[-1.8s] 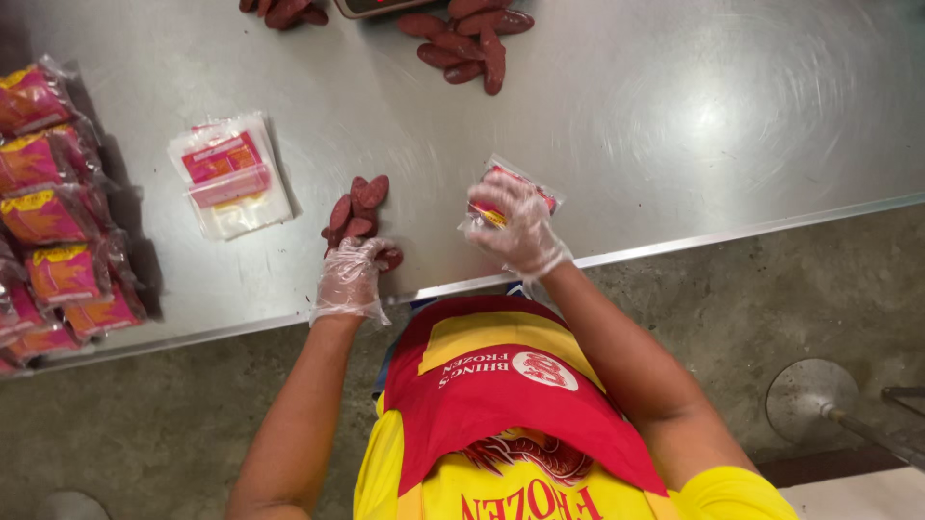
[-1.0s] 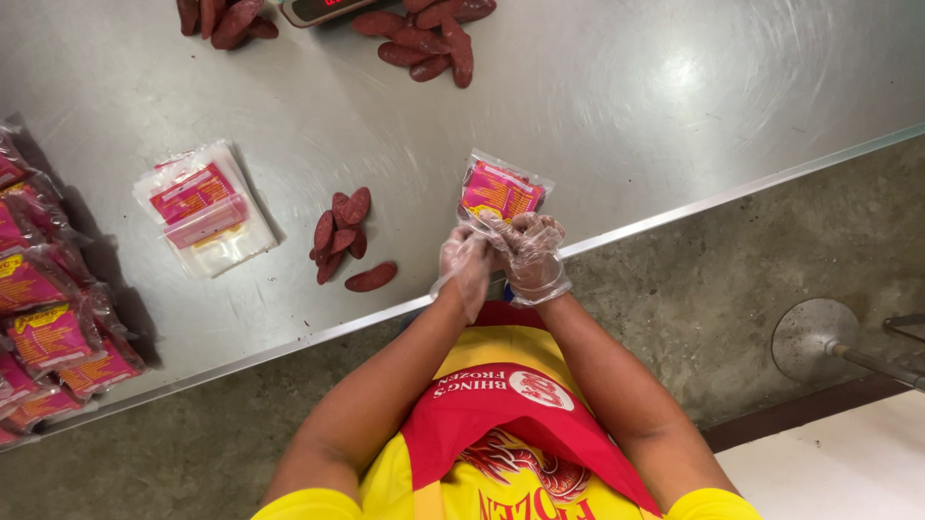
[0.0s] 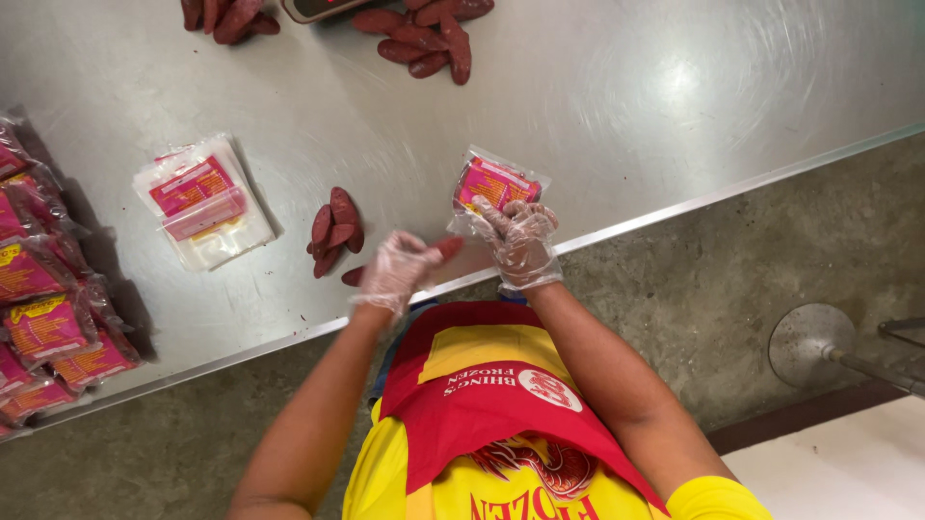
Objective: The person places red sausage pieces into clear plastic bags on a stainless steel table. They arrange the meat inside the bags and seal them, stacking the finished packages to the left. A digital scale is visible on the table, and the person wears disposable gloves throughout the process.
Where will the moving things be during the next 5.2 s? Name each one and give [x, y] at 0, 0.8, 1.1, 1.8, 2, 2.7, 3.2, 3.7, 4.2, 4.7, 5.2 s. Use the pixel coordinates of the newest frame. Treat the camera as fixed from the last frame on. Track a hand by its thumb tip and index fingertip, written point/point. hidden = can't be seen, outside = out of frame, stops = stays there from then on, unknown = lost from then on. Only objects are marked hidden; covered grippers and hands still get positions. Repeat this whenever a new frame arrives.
red sausage piece: [327, 261] [327, 261] [327, 261] [327, 261] [327, 261] [363, 253] [435, 260] hidden hidden hidden hidden
red sausage piece: [357, 274] [357, 274] [357, 274] [357, 274] [357, 274] [357, 274] [357, 274] [357, 274] [357, 274] [400, 283] [474, 259]
left hand: [439, 253]/[425, 251] [477, 235]/[466, 242] [474, 238]/[462, 247] [432, 257]/[434, 248] [331, 260]/[320, 252] [379, 260]/[365, 242] [428, 253]/[414, 252] [498, 229]/[503, 231] [381, 289]/[385, 261] [408, 297]/[405, 286] [465, 274]/[466, 254]
right hand: [484, 229]/[476, 203] [484, 233]/[479, 207] [485, 230]/[480, 205] [486, 231]/[481, 209] [496, 234]/[483, 206] [504, 231]/[487, 194] [500, 242]/[507, 193] [507, 241]/[503, 215] [501, 238]/[509, 202] [502, 242]/[501, 212] [502, 238]/[498, 213]

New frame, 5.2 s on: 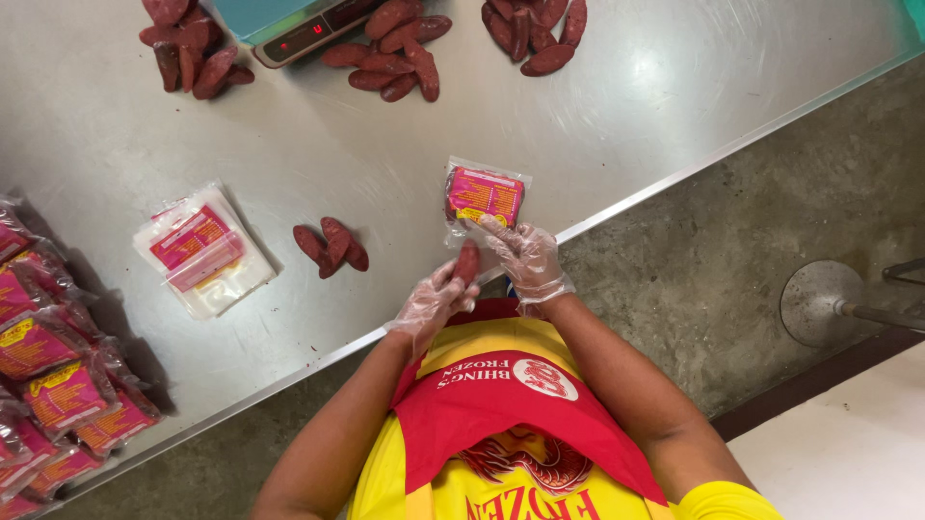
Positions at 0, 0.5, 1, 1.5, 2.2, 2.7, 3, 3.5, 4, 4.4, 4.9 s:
red sausage piece: [334, 253] [334, 253] [330, 256] [449, 269] hidden hidden hidden hidden hidden hidden hidden
red sausage piece: [345, 243] [345, 243] [345, 243] [345, 243] [345, 243] [339, 246] [409, 260] [460, 262] hidden hidden hidden
left hand: [460, 282]/[460, 264] [479, 234]/[482, 235] [345, 275]/[322, 246] [446, 285]/[445, 265] [497, 234]/[500, 234] [362, 244]/[325, 238] [423, 279]/[400, 272] [464, 266]/[464, 247] [459, 226]/[470, 222] [462, 218]/[453, 183] [454, 196]/[452, 183]
right hand: [491, 242]/[484, 218] [492, 249]/[483, 228] [497, 252]/[492, 210] [494, 247]/[485, 225] [493, 252]/[483, 231] [487, 250]/[484, 229] [478, 245]/[470, 220] [476, 244]/[461, 226] [475, 250]/[462, 231] [478, 249]/[464, 225] [474, 245]/[463, 221]

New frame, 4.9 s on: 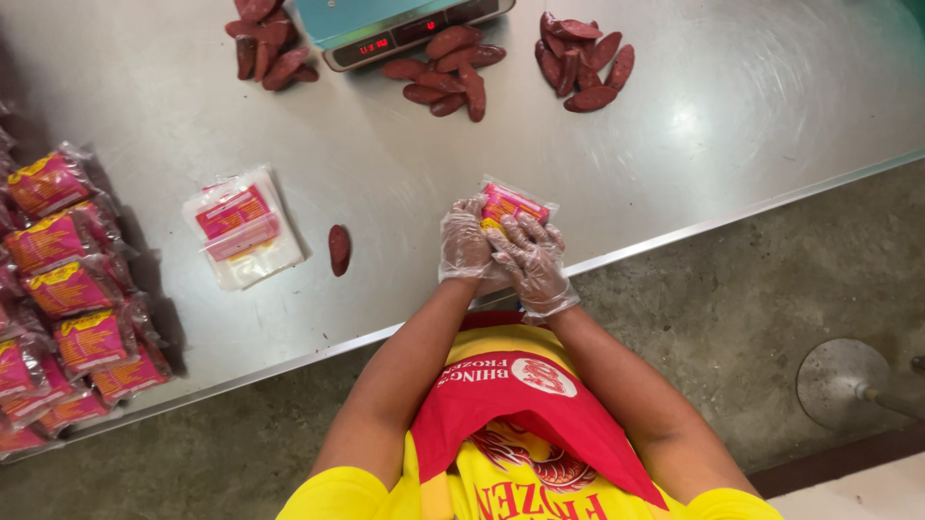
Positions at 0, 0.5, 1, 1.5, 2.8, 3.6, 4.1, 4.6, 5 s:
pink and yellow printed plastic bag: [515, 214] [514, 213] [521, 212] [518, 211] [523, 217] [526, 217] [534, 227] [547, 236] [563, 240]
red sausage piece: [338, 250] [343, 243] [474, 277] [500, 261] hidden hidden hidden hidden hidden
left hand: [487, 209]/[486, 197] [363, 258]/[340, 231] [467, 288]/[469, 274] [486, 269]/[492, 259] [510, 242]/[517, 244] [509, 230]/[512, 210] [501, 229]/[517, 206] [542, 237]/[531, 228] [567, 230]/[561, 247]
right hand: [499, 256]/[493, 232] [507, 247]/[507, 223] [515, 248]/[513, 228] [522, 244]/[519, 223] [518, 252]/[516, 235] [544, 260]/[545, 220] [555, 244]/[560, 226] [573, 244]/[568, 221] [606, 210]/[604, 196]

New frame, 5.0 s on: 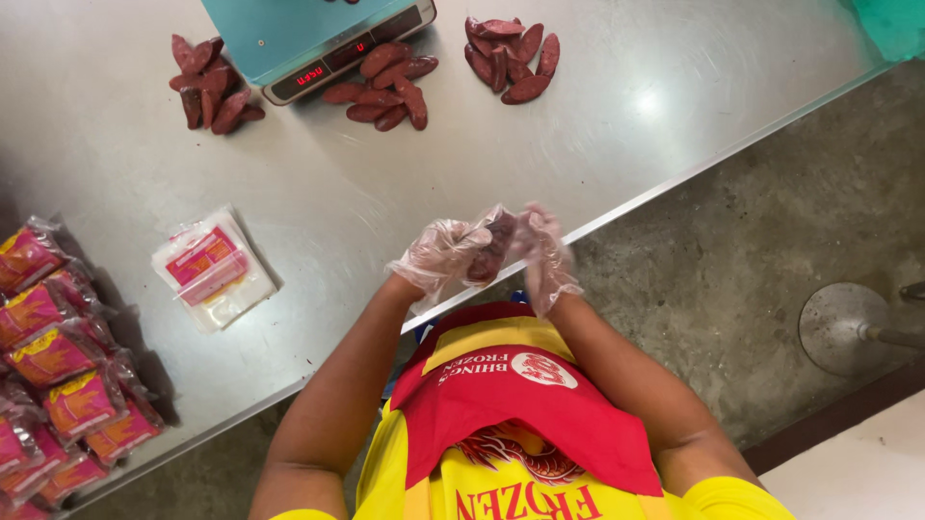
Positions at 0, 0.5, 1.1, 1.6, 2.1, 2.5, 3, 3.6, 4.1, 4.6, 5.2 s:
pink and yellow printed plastic bag: [493, 246] [511, 268] [464, 255] [438, 236] [465, 248] [478, 236] [472, 222] [338, 294] [35, 228] hidden hidden
bunch of red sausage pieces: [212, 87] [212, 87] [212, 87] [212, 87] [212, 87] [212, 87] [212, 87] [212, 87] [212, 87] [212, 87] [131, 57]
left hand: [491, 236]/[489, 253] [477, 278]/[472, 206] [420, 213]/[460, 225] [428, 263]/[429, 249] [447, 249]/[442, 232] [475, 256]/[463, 219] [481, 250]/[463, 211] [334, 317]/[329, 278] [43, 256]/[24, 222] [40, 240]/[44, 230] [169, 31]/[154, 40]
right hand: [528, 210]/[529, 198] [529, 234]/[495, 238] [470, 245]/[468, 232] [458, 256]/[442, 245] [475, 226]/[476, 225] [478, 215]/[477, 204] [470, 243]/[459, 203] [352, 298]/[356, 271] [321, 227]/[330, 229] [326, 207]/[340, 212] [323, 213]/[335, 217]

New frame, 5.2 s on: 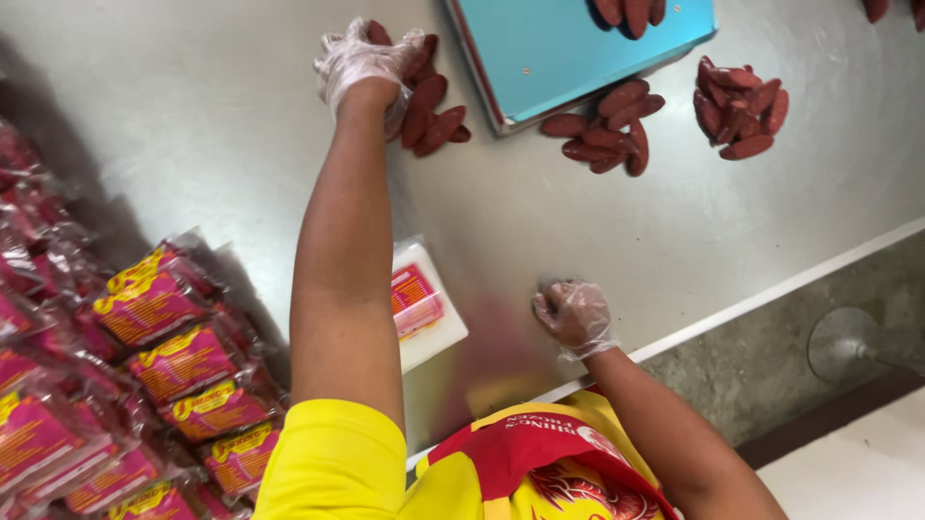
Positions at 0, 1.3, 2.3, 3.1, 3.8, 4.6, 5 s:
pink and yellow printed plastic bag: [419, 303] [418, 331] [519, 319] [594, 301] [635, 311] [603, 307] [608, 298]
bunch of red sausage pieces: [415, 94] [545, 386] stops
left hand: [420, 42]/[368, 30] [402, 338]/[397, 332] [472, 351]/[480, 335] [550, 373]/[538, 332] [589, 380]/[574, 362] [581, 338]/[575, 340] [574, 314]/[567, 309]
right hand: [536, 297]/[552, 306] [574, 275]/[576, 271] [510, 346]/[512, 354] [618, 289]/[610, 281] [608, 324]/[620, 326] [597, 346]/[594, 326] [600, 332]/[598, 320]

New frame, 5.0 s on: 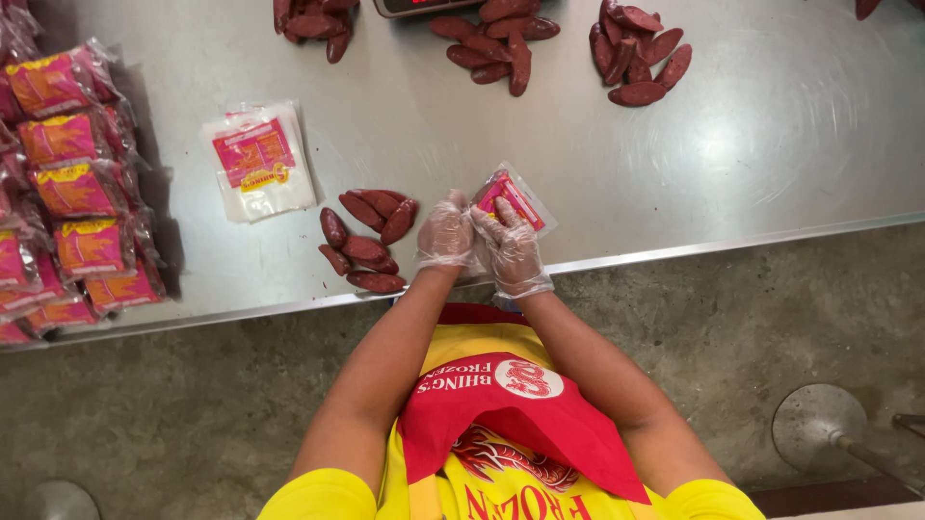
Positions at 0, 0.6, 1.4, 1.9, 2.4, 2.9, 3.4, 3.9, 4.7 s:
pink and yellow printed plastic bag: [507, 207] [512, 206] [509, 209] [508, 212] [519, 213] [525, 215] [523, 217] stops
red sausage piece: [364, 248] [390, 249] [470, 256] hidden hidden hidden hidden hidden hidden
red sausage piece: [377, 282] [377, 282] [377, 282] [377, 282] [406, 280] [442, 273] [490, 254] hidden hidden
left hand: [467, 214]/[462, 210] [386, 262]/[395, 242] [468, 264]/[461, 242] [492, 237]/[497, 234] [401, 279]/[403, 278] [448, 285]/[450, 274] [485, 262]/[473, 254] [501, 261]/[499, 261] [416, 267]/[418, 257]
right hand: [482, 230]/[476, 212] [488, 225]/[496, 197] [502, 237]/[499, 202] [487, 241]/[485, 216] [521, 245]/[516, 207] [533, 245]/[539, 203] [529, 243]/[539, 200] [511, 262]/[509, 233] [551, 234]/[540, 227]

